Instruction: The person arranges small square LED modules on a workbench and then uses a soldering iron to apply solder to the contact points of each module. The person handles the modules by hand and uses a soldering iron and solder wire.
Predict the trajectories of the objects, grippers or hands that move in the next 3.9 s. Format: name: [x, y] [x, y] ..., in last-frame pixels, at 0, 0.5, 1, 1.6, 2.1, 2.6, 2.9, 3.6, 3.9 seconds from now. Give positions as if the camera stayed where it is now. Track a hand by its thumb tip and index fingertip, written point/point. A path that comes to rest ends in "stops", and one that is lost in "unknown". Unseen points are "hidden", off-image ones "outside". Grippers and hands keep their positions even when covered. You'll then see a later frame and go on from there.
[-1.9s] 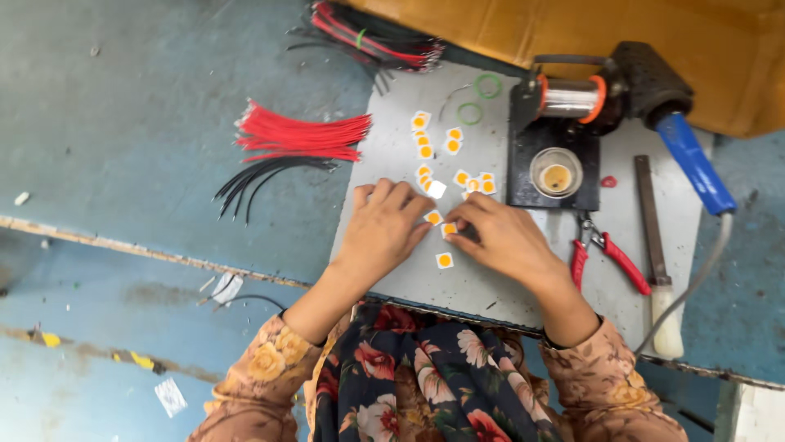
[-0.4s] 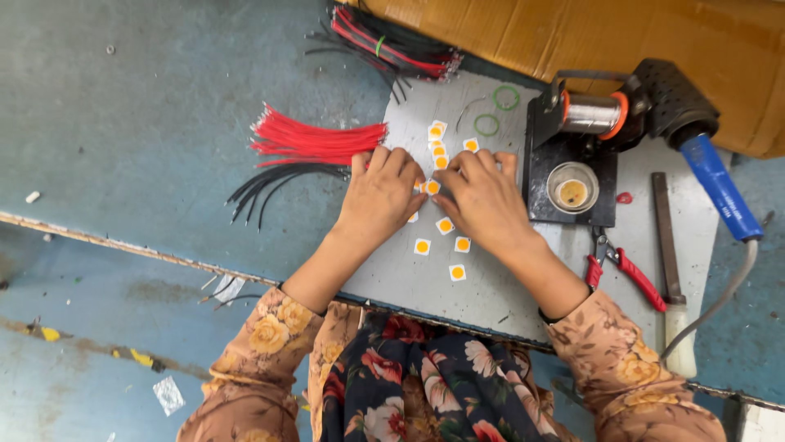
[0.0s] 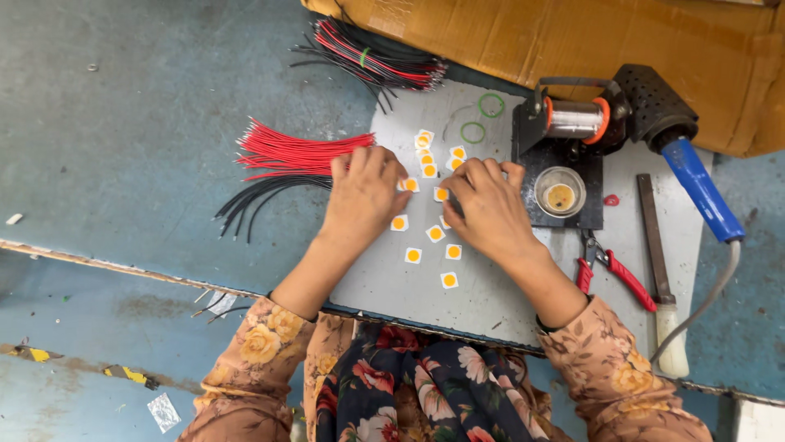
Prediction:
left hand: [406, 195]/[400, 173] [413, 200]/[409, 174] [409, 149]/[408, 134] [415, 157]/[409, 140] [414, 147]/[414, 140] [405, 121]/[404, 112] [405, 126]/[404, 122] [404, 178]/[403, 169] [430, 180]/[432, 166]
right hand: [444, 204]/[443, 187] [445, 191]/[444, 168] [448, 188]/[447, 171] [448, 184]/[444, 171] [444, 183]/[436, 165] [427, 139]/[420, 122] [436, 169]/[429, 156] [475, 170]/[470, 158] [482, 209]/[478, 195]

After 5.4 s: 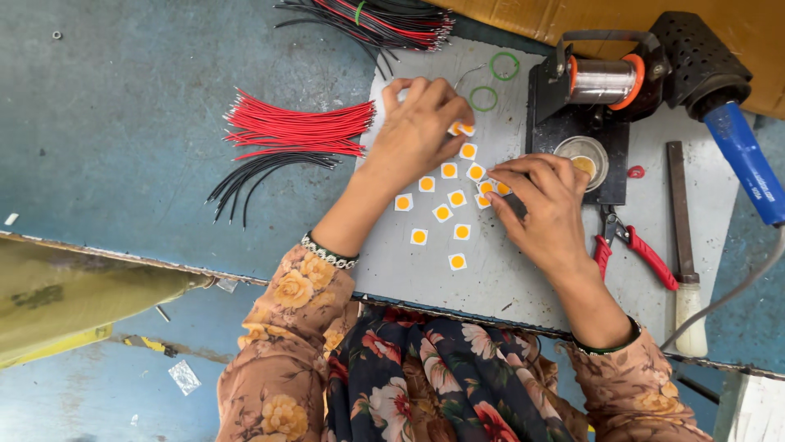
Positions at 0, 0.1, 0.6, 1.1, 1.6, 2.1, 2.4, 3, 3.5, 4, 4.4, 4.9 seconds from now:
square white and yellow LED module: [467, 128] [471, 122] [484, 114] stops
square white and yellow LED module: hidden hidden hidden [445, 124] [445, 124] [444, 126] [447, 127] [457, 141] [459, 138] stops
left hand: [462, 140]/[466, 119] [465, 136]/[472, 111] [456, 125]/[468, 90] [429, 116]/[434, 83] [426, 103]/[424, 69] [443, 128]/[441, 112] [439, 133]/[440, 114] [450, 145]/[442, 132] [486, 206]/[488, 173] [448, 186]/[446, 166] [412, 215]/[408, 195] [447, 214]/[445, 193]
right hand: [490, 198]/[492, 175] [489, 197]/[493, 174] [492, 197]/[497, 174] [489, 201]/[496, 177] [489, 201]/[496, 179] [491, 200]/[498, 178] [492, 202]/[499, 179] [493, 202]/[499, 181] [503, 201]/[507, 175] [505, 202]/[519, 175] [497, 214]/[504, 186] [499, 241]/[504, 211]

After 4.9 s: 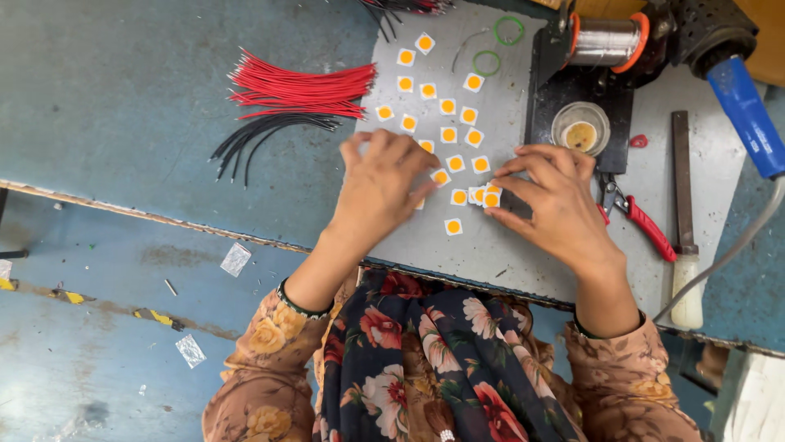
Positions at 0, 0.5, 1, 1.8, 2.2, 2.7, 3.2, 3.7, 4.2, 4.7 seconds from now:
square white and yellow LED module: [388, 182] [382, 182] [375, 183] [359, 185] [345, 199] stops
square white and yellow LED module: hidden hidden [416, 199] [382, 189] stops
square white and yellow LED module: hidden [482, 196] [484, 199] [489, 196] [504, 188] [505, 192] [517, 177] [508, 117] [509, 128] [509, 128]
square white and yellow LED module: hidden hidden hidden hidden hidden [476, 214] [396, 133] stops
square white and yellow LED module: hidden hidden hidden hidden hidden hidden hidden hidden [456, 186] [435, 213]
left hand: [436, 189]/[434, 166] [463, 215]/[466, 188] [441, 222]/[449, 199] [383, 191]/[369, 161] [486, 214]/[480, 192] [460, 216]/[452, 208] [391, 154]/[391, 141] [408, 163]/[405, 145] [457, 192]/[447, 172] [451, 211]/[448, 195]
right hand: [491, 217]/[496, 185] [481, 212]/[483, 189] [485, 210]/[487, 193] [493, 202]/[492, 192] [509, 193]/[507, 185] [514, 196]/[510, 188] [523, 180]/[527, 170] [515, 123]/[520, 124] [457, 201]/[471, 172] [452, 214]/[460, 192]

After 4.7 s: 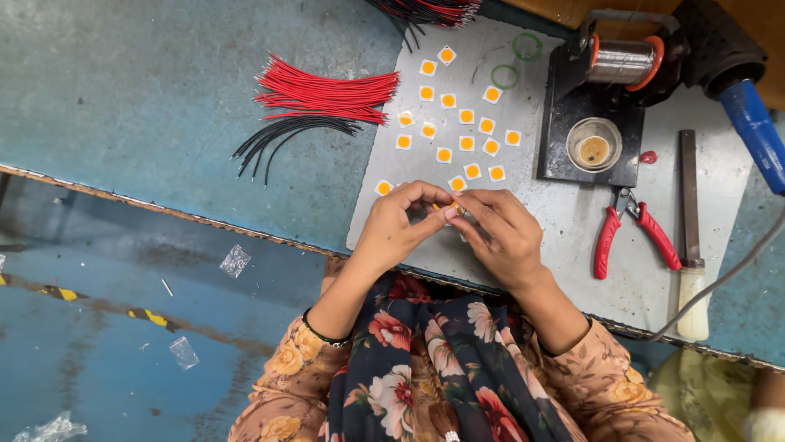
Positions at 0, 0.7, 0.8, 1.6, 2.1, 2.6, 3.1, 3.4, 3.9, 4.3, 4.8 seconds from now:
square white and yellow LED module: [438, 209] [408, 236] [407, 236] [415, 213] stops
square white and yellow LED module: hidden [502, 217] [494, 222] hidden hidden [494, 213] [492, 196] stops
left hand: [451, 213]/[448, 199] [414, 242]/[413, 222] [412, 242]/[413, 224] [415, 194]/[424, 171] [433, 240]/[444, 212] [413, 250]/[441, 229] [396, 188]/[401, 163] [413, 169]/[429, 142] [395, 171]/[408, 148] [428, 188]/[442, 163] [444, 173]/[471, 154]
right hand: [452, 215]/[461, 194] [508, 214]/[510, 201] [502, 216]/[502, 204] [450, 228]/[451, 177] [467, 235]/[471, 186] [484, 252]/[489, 223] [483, 248]/[487, 228] [488, 244]/[491, 231] stops

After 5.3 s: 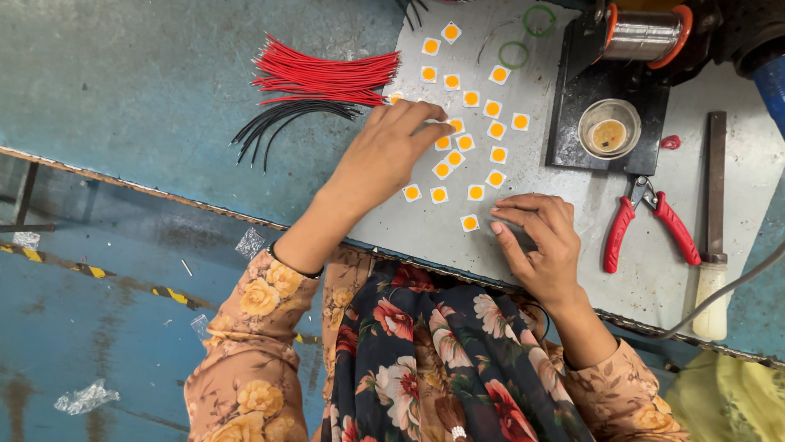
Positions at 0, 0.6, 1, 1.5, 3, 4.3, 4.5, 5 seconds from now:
square white and yellow LED module: [370, 147] [370, 147] [370, 147] [370, 147] [370, 147] [374, 152] [375, 152] [388, 165]
left hand: [419, 149]/[448, 131] [432, 161]/[460, 146] [418, 81]/[434, 41] [444, 86]/[457, 53] [496, 125]/[501, 102] [379, 160]/[380, 129] [383, 161]/[388, 130] [389, 153]/[388, 122]

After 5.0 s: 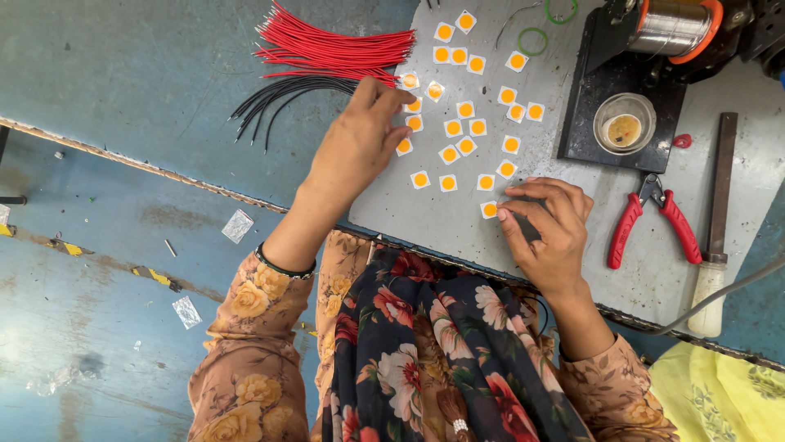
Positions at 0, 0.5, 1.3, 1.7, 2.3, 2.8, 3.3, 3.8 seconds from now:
square white and yellow LED module: [516, 61] [516, 61] [516, 61] [516, 61] [522, 79] stops
left hand: [408, 133]/[411, 99] [406, 131]/[419, 99] [443, 93]/[474, 73] [485, 95]/[503, 74] [481, 93]/[528, 73] [413, 112]/[424, 82] [444, 171]/[464, 147] [487, 149]/[516, 132]

